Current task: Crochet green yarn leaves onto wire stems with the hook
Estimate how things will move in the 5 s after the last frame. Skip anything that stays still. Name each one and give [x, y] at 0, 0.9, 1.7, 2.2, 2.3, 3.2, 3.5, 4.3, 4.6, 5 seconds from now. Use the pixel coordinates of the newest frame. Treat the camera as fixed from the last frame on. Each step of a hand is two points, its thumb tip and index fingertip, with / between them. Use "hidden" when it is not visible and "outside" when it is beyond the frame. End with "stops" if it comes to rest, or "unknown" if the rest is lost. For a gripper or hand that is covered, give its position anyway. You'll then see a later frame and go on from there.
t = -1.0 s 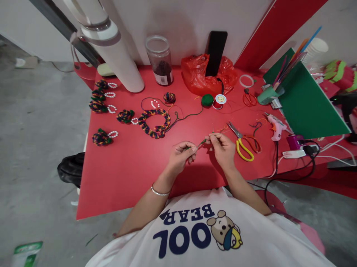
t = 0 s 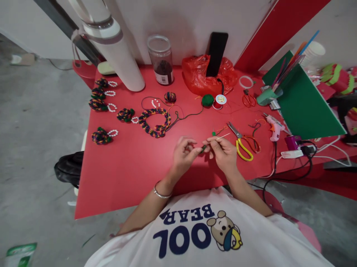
green crocheted leaf: [204, 148] [189, 137] [187, 136] [185, 135] [185, 135] [186, 136] [185, 136] [204, 148] [203, 146] [201, 146]
thin metal needle: [222, 137] [196, 145] [210, 134] [211, 135] [208, 136] [193, 144] [194, 144] [213, 132] stops
left hand: [200, 146]/[198, 148] [191, 139]/[188, 142] [187, 136]/[187, 139] [186, 135]/[186, 138] [186, 136]/[186, 138] [187, 136]/[185, 139] [187, 136]/[184, 138] [206, 152]/[202, 153] stops
right hand: [211, 141]/[205, 141] [201, 148]/[196, 145] [204, 142]/[205, 142] [204, 142]/[205, 142] [202, 144]/[201, 144] [200, 148]/[194, 146] [201, 145]/[197, 144] [206, 140]/[207, 141] [203, 141]/[204, 143] [204, 142]/[203, 143]

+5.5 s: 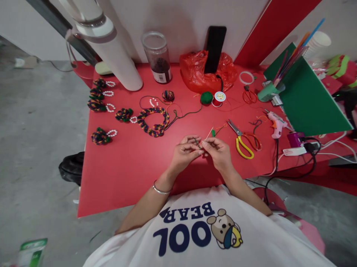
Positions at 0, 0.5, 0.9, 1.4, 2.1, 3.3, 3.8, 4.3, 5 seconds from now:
green crocheted leaf: [200, 145] [194, 141] [195, 142] [195, 140] [182, 136] [188, 144] [182, 135] stops
thin metal needle: [209, 133] [206, 134] [203, 135] [199, 136] [189, 143] [204, 136] [194, 143] stops
right hand: [202, 143]/[202, 143] [202, 144]/[198, 143] [202, 144]/[196, 144] [204, 142]/[199, 138] [196, 149]/[192, 149] [211, 142]/[206, 141] [203, 147]/[197, 147] [201, 149]/[195, 148] [200, 150]/[195, 151]

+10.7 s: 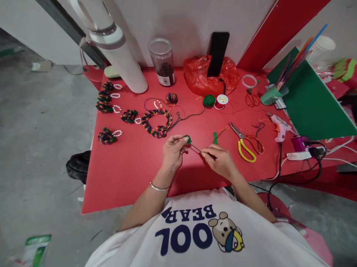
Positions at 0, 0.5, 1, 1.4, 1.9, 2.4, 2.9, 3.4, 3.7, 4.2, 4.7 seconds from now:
left hand: [189, 138]/[182, 137] [188, 139]/[184, 136] [191, 140]/[185, 139] [191, 140]/[185, 138] [192, 141]/[186, 139] [190, 137]/[189, 142] [187, 138]/[186, 142] [190, 139]/[189, 143] stops

